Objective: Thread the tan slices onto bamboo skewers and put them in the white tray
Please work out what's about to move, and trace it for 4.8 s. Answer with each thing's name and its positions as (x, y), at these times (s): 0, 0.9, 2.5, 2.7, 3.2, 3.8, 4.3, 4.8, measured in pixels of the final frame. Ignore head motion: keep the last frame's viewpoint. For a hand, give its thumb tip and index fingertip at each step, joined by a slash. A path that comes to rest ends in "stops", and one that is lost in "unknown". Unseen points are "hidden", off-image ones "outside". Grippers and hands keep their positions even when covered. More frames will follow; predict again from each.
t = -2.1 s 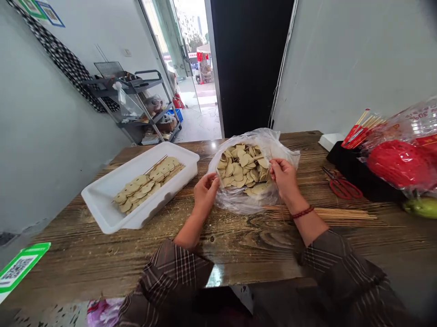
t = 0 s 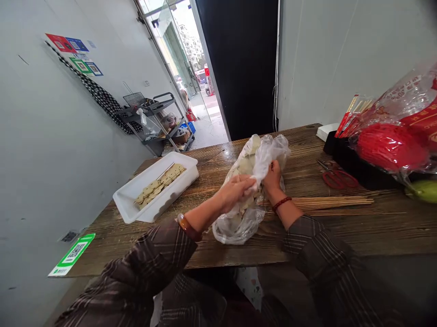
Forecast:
clear plastic bag of tan slices: (249, 188) (242, 173) (240, 168) (235, 167) stops
bamboo skewer: hidden hidden hidden (264, 192) (259, 183) (235, 185) (224, 194) (223, 195)
tan oval slice: hidden hidden (232, 198) (232, 198) (235, 199) (219, 176) (220, 181) (217, 181)
left hand: (256, 173)/(249, 185) (229, 130)/(225, 140) (217, 191)/(210, 172) (207, 186)/(206, 177) (227, 207)/(230, 204) (209, 178)/(208, 179) (210, 184)/(211, 180) (209, 183)/(208, 182)

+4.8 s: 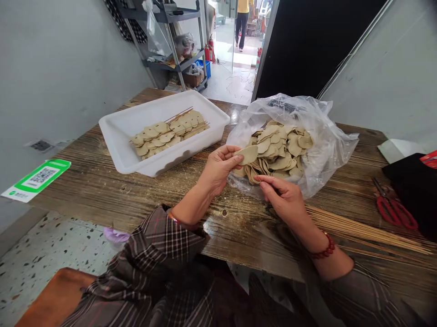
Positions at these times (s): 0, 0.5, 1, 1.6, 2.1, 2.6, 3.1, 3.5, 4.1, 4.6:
tan oval slice: (248, 155) (248, 156) (254, 151) (256, 159) (251, 161) (253, 158) (253, 162) (255, 162) (259, 168) (249, 161)
left hand: (249, 157)/(242, 153) (248, 158)/(242, 155) (249, 160)/(244, 157) (256, 167)/(252, 163) (252, 161)/(246, 159) (251, 160)/(246, 160) (254, 163)/(248, 160) (252, 166)/(248, 165) (265, 170)/(259, 169) (252, 158)/(248, 171)
right hand: (261, 184)/(253, 180) (262, 184)/(253, 179) (262, 184)/(253, 180) (262, 182)/(254, 179) (263, 183)/(254, 179) (262, 184)/(254, 179) (263, 183)/(255, 179) (264, 181)/(257, 183) (264, 180)/(260, 185) (259, 183)/(253, 185)

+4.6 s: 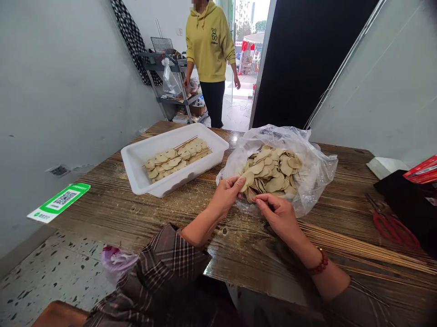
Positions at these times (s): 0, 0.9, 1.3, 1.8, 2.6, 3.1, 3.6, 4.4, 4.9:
bamboo skewer: (258, 199) (263, 197) (287, 190) (283, 191) (281, 192) (282, 192) (280, 192) stops
tan oval slice: (248, 181) (257, 187) (279, 172) (274, 174) (274, 175) (274, 175) (273, 175) stops
tan oval slice: hidden hidden (253, 194) (253, 195) (242, 178) (240, 185) stops
left hand: (249, 178)/(246, 189) (259, 187)/(253, 197) (248, 186)/(251, 184) (253, 199)/(254, 195) (235, 170)/(233, 173) (233, 181)/(236, 173) (232, 184)/(237, 179) (235, 183)/(237, 180) (236, 184)/(238, 181)
right hand: (257, 200)/(252, 203) (261, 197)/(258, 202) (284, 182)/(279, 184) (280, 184)/(274, 187) (279, 185)/(274, 186) (279, 185)/(274, 186) (278, 186)/(273, 187) stops

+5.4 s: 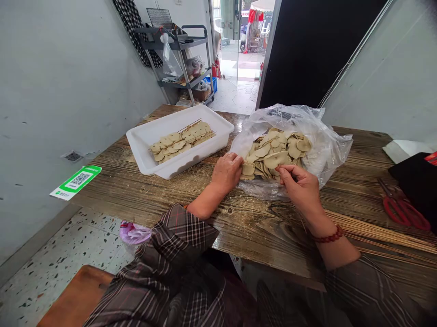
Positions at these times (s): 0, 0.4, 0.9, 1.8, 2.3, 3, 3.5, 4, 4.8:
bamboo skewer: (282, 176) (283, 175) (264, 181) (262, 183) (262, 182) (262, 182) (262, 183) (263, 181) (264, 180)
tan oval slice: (275, 161) (276, 160) (257, 173) (256, 176) (256, 175) stops
tan oval slice: (247, 169) (249, 164) (242, 153) (242, 154) (242, 158) (244, 156) (244, 161) (247, 158) (254, 158)
left hand: (240, 167)/(242, 166) (243, 166)/(239, 167) (242, 157)/(238, 153) (241, 156)/(239, 154) (246, 160)/(245, 158) (241, 156)/(240, 156) (244, 160)/(241, 162) (245, 161)/(243, 159) (251, 161)/(253, 162)
right hand: (280, 169)/(276, 172) (281, 169)/(276, 171) (264, 183)/(260, 184) (263, 184)/(260, 188) (264, 183)/(259, 187) (264, 184)/(258, 185) (263, 185)/(258, 185) (265, 182)/(260, 184) (265, 181)/(261, 183)

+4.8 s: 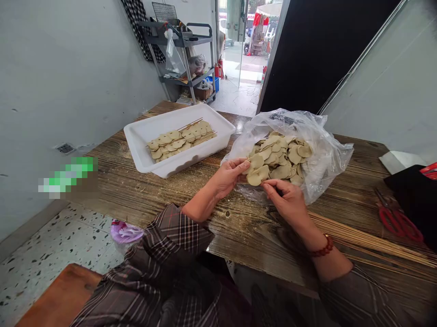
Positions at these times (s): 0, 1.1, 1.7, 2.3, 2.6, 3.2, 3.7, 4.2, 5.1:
bamboo skewer: (264, 184) (262, 185) (281, 180) (284, 179) (283, 179) (274, 181) (263, 187) stops
tan oval slice: (258, 176) (254, 172) (276, 168) (278, 166) (277, 167) (270, 171) (259, 181) stops
tan oval slice: (255, 162) (250, 160) (274, 160) (277, 157) (275, 158) (266, 163) (254, 173) stops
tan oval slice: hidden hidden (247, 171) (247, 169) (248, 171) (241, 157) (233, 150) (236, 151) (237, 152)
left hand: (253, 164)/(254, 165) (253, 162)/(253, 163) (249, 158)/(249, 155) (239, 170)/(241, 166) (241, 171)/(242, 168) (241, 159)/(236, 156) (233, 152)/(229, 151) stops
right hand: (265, 185)/(260, 187) (263, 185)/(258, 189) (279, 177)/(276, 183) (282, 174)/(278, 179) (280, 175)/(276, 179) (275, 180)/(271, 184) (266, 189)/(263, 192) stops

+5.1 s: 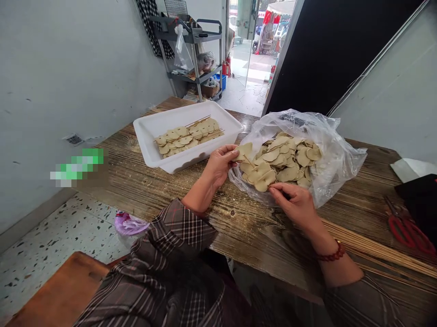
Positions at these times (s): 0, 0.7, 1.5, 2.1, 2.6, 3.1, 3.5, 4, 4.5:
bamboo skewer: (269, 188) (269, 187) (271, 186) (267, 186) (267, 185) (284, 180) (292, 178) (288, 176) (286, 177)
tan oval slice: (265, 182) (265, 181) (267, 179) (262, 176) (263, 176) (279, 166) (287, 162) (284, 163) (282, 164)
tan oval slice: (260, 174) (260, 173) (262, 170) (258, 168) (259, 169) (275, 158) (285, 153) (282, 154) (280, 155)
tan oval slice: (244, 151) (247, 155) (253, 158) (252, 155) (255, 158) (269, 148) (280, 141) (276, 143) (274, 144)
left hand: (241, 151)/(237, 150) (244, 154)/(241, 153) (252, 156)/(250, 156) (254, 155)/(255, 155) (259, 160)/(260, 160) (249, 153)/(253, 155) (251, 167)/(252, 162) (244, 168)/(248, 164) (246, 168)/(248, 168)
right hand: (272, 190)/(268, 193) (271, 189)/(267, 191) (272, 187)/(267, 190) (269, 188)/(265, 190) (270, 187)/(264, 189) (285, 179)/(278, 178) (293, 175)/(286, 173) (290, 176)/(282, 176) (288, 177)/(280, 178)

